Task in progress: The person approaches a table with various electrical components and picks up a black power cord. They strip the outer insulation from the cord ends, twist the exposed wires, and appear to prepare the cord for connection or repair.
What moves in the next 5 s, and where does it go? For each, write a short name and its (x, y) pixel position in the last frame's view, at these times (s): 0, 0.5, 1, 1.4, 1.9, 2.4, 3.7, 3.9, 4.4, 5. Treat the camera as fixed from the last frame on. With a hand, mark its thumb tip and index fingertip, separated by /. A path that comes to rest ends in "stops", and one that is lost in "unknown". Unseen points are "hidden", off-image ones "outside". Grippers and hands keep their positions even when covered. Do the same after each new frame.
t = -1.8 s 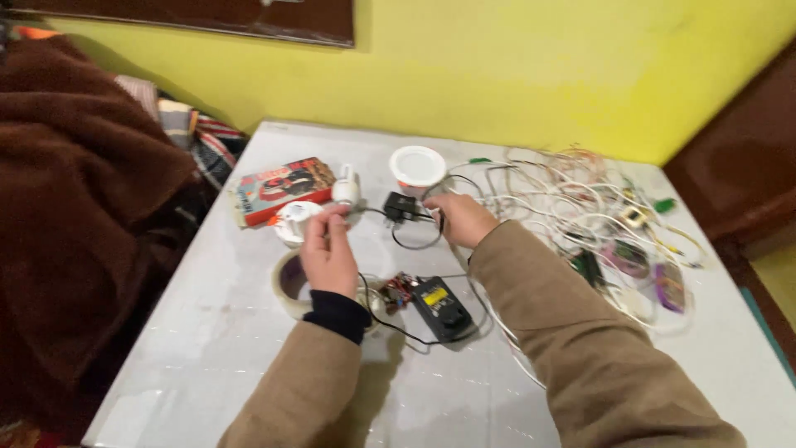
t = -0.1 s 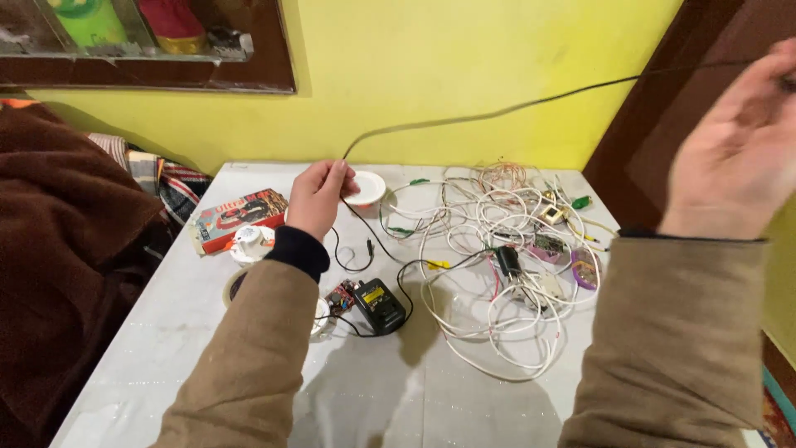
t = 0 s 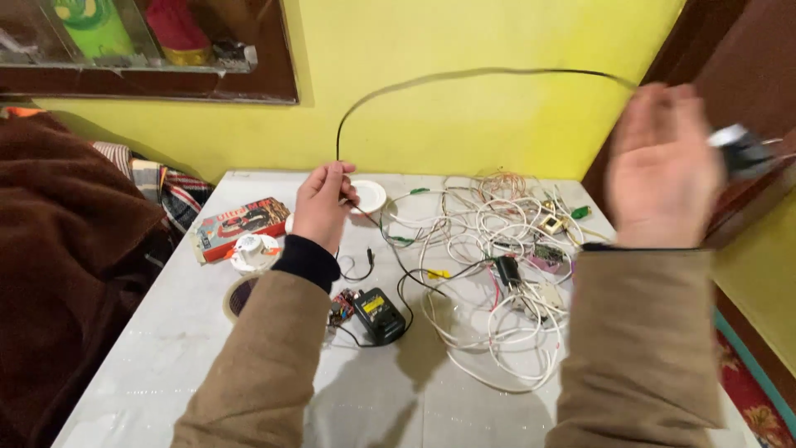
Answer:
black power cord with plug adapter: (435, 77) (421, 85) (449, 171) (433, 164) (424, 172) (426, 187) (428, 168) (441, 167) (486, 181) (435, 182)
left hand: (339, 166)/(353, 170) (376, 134)/(387, 128) (414, 194)/(432, 198) (407, 204)/(419, 206) (414, 203)/(420, 201) (416, 210)/(428, 218) (350, 178)/(365, 187) (342, 179)/(356, 187) (363, 193)/(364, 187) (410, 194)/(423, 203)
right hand: (685, 103)/(681, 94) (422, 164)/(415, 163) (463, 158)/(447, 160) (487, 154)/(475, 153) (411, 189)/(400, 189) (433, 172)/(427, 169) (523, 157)/(516, 146) (551, 160)/(546, 150) (547, 154)/(542, 140) (457, 158)/(444, 153)

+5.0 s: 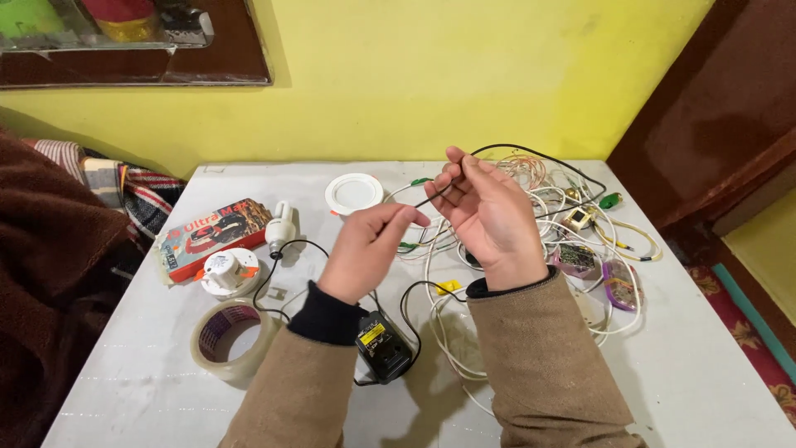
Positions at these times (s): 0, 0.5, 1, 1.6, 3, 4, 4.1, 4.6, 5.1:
black power cord with plug adapter: (442, 192) (431, 177) (409, 171) (434, 193) (445, 184) (440, 204) (442, 202) (450, 200) (452, 197)
left hand: (410, 209)/(427, 220) (353, 192)/(371, 201) (299, 186)/(317, 183) (399, 210)/(413, 223) (424, 219)/(440, 219) (425, 222)/(440, 224) stops
right hand: (469, 159)/(453, 152) (500, 153)/(485, 141) (537, 151)/(522, 139) (483, 160)/(469, 155) (455, 161)/(449, 150) (448, 171)/(434, 173) (448, 171)/(434, 171) (459, 166)/(446, 162) (469, 162)/(453, 159)

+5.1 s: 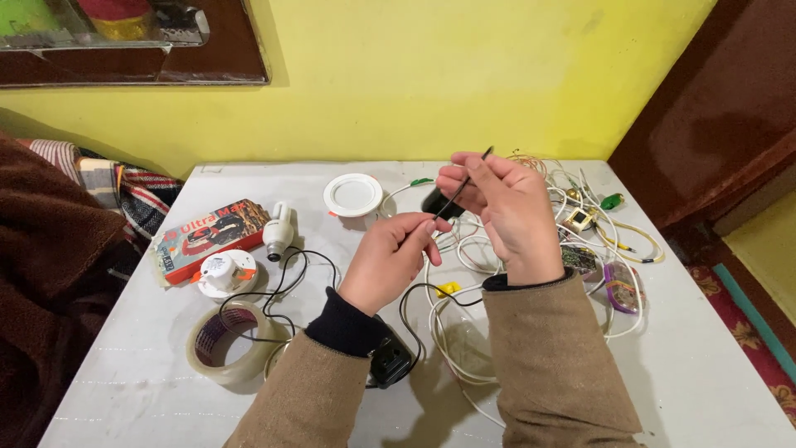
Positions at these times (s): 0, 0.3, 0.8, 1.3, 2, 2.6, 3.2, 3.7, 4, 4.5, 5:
black power cord with plug adapter: (453, 198) (445, 203) (452, 202) (448, 199) (441, 199) (439, 196) (436, 203) (430, 204) (431, 205) (425, 202) (424, 203)
left hand: (430, 224)/(446, 226) (430, 224)/(447, 229) (428, 227)/(445, 236) (424, 222)/(442, 226) (424, 218)/(442, 222) (417, 214)/(436, 222) (409, 222)/(427, 229) (407, 220)/(426, 226) (407, 218)/(427, 228) (404, 218)/(419, 239) (410, 217)/(428, 234)
right hand: (470, 163)/(454, 159) (456, 169)/(439, 167) (473, 161)/(458, 162) (473, 155)/(459, 153) (448, 169)/(435, 166) (451, 176)/(437, 167) (447, 186)/(433, 176) (446, 187)/(431, 178) (448, 185)/(432, 178) (428, 195)/(414, 190) (433, 191)/(419, 184)

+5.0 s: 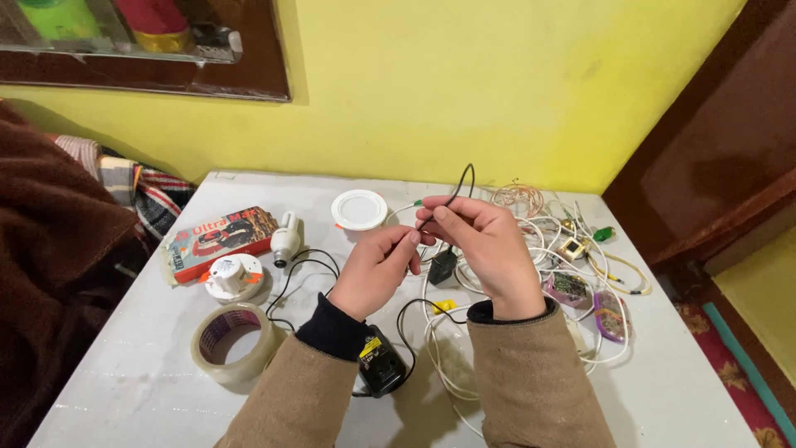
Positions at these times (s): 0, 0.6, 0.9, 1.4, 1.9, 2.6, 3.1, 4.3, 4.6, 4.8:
black power cord with plug adapter: (428, 220) (418, 233) (418, 236) (431, 221) (437, 226) (446, 227) (448, 225) (448, 232) stops
left hand: (413, 233)/(429, 250) (408, 244)/(419, 253) (408, 245)/(418, 257) (422, 232)/(424, 261) (432, 241)/(438, 266) (441, 242)/(454, 265) (447, 240)/(438, 273) (429, 249)/(445, 257) (420, 255)/(437, 258) (421, 251)/(436, 256)
right hand: (437, 210)/(424, 203) (430, 226)/(415, 222) (430, 225)/(416, 224) (444, 203)/(429, 200) (446, 200)/(428, 197) (451, 203)/(435, 197) (451, 205)/(434, 200) (460, 205)/(446, 193) (471, 200)/(457, 189) (470, 204)/(459, 193)

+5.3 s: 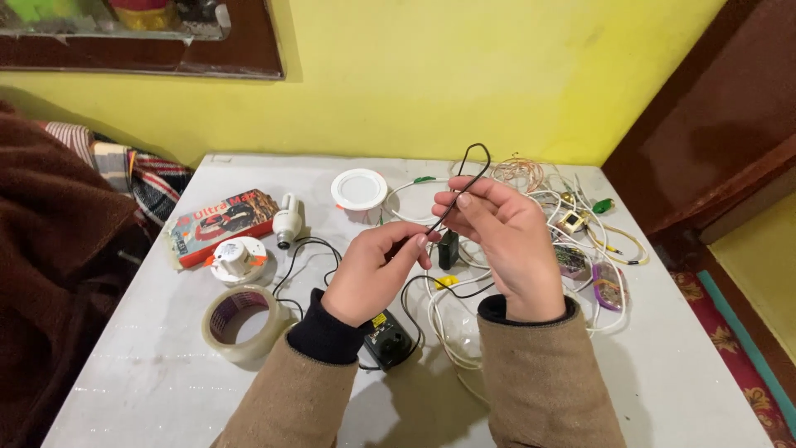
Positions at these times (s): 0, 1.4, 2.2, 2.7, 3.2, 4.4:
black power cord with plug adapter: (445, 214) (472, 210) (447, 212) (449, 207) (446, 196) (489, 252)
left hand: (420, 235)/(436, 236) (438, 237)/(455, 244) (435, 226)/(443, 224) (431, 225)/(444, 229) (421, 217)/(441, 226) (469, 321)/(475, 317)
right hand: (460, 198)/(450, 182) (509, 165)/(483, 162) (455, 185)/(439, 175) (474, 174)/(454, 169) (427, 203)/(410, 192) (543, 193)/(517, 186)

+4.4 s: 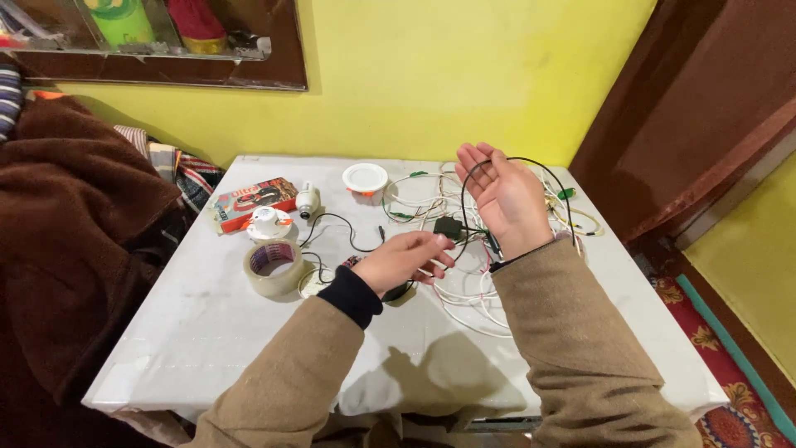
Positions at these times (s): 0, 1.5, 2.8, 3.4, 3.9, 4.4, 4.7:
black power cord with plug adapter: (463, 199) (431, 172) (432, 188) (434, 186) (425, 204) (444, 205) (449, 209)
left hand: (446, 236)/(453, 245) (421, 187)/(424, 213) (412, 195)/(430, 220) (429, 210)/(440, 231) (417, 211)/(416, 229) (406, 234)/(399, 256) (399, 254)/(393, 278)
right hand: (498, 152)/(480, 147) (420, 180)/(414, 173) (419, 198)/(411, 204) (419, 195)/(408, 199) (428, 186)/(414, 187) (476, 167)/(464, 166) (495, 161)/(483, 159)

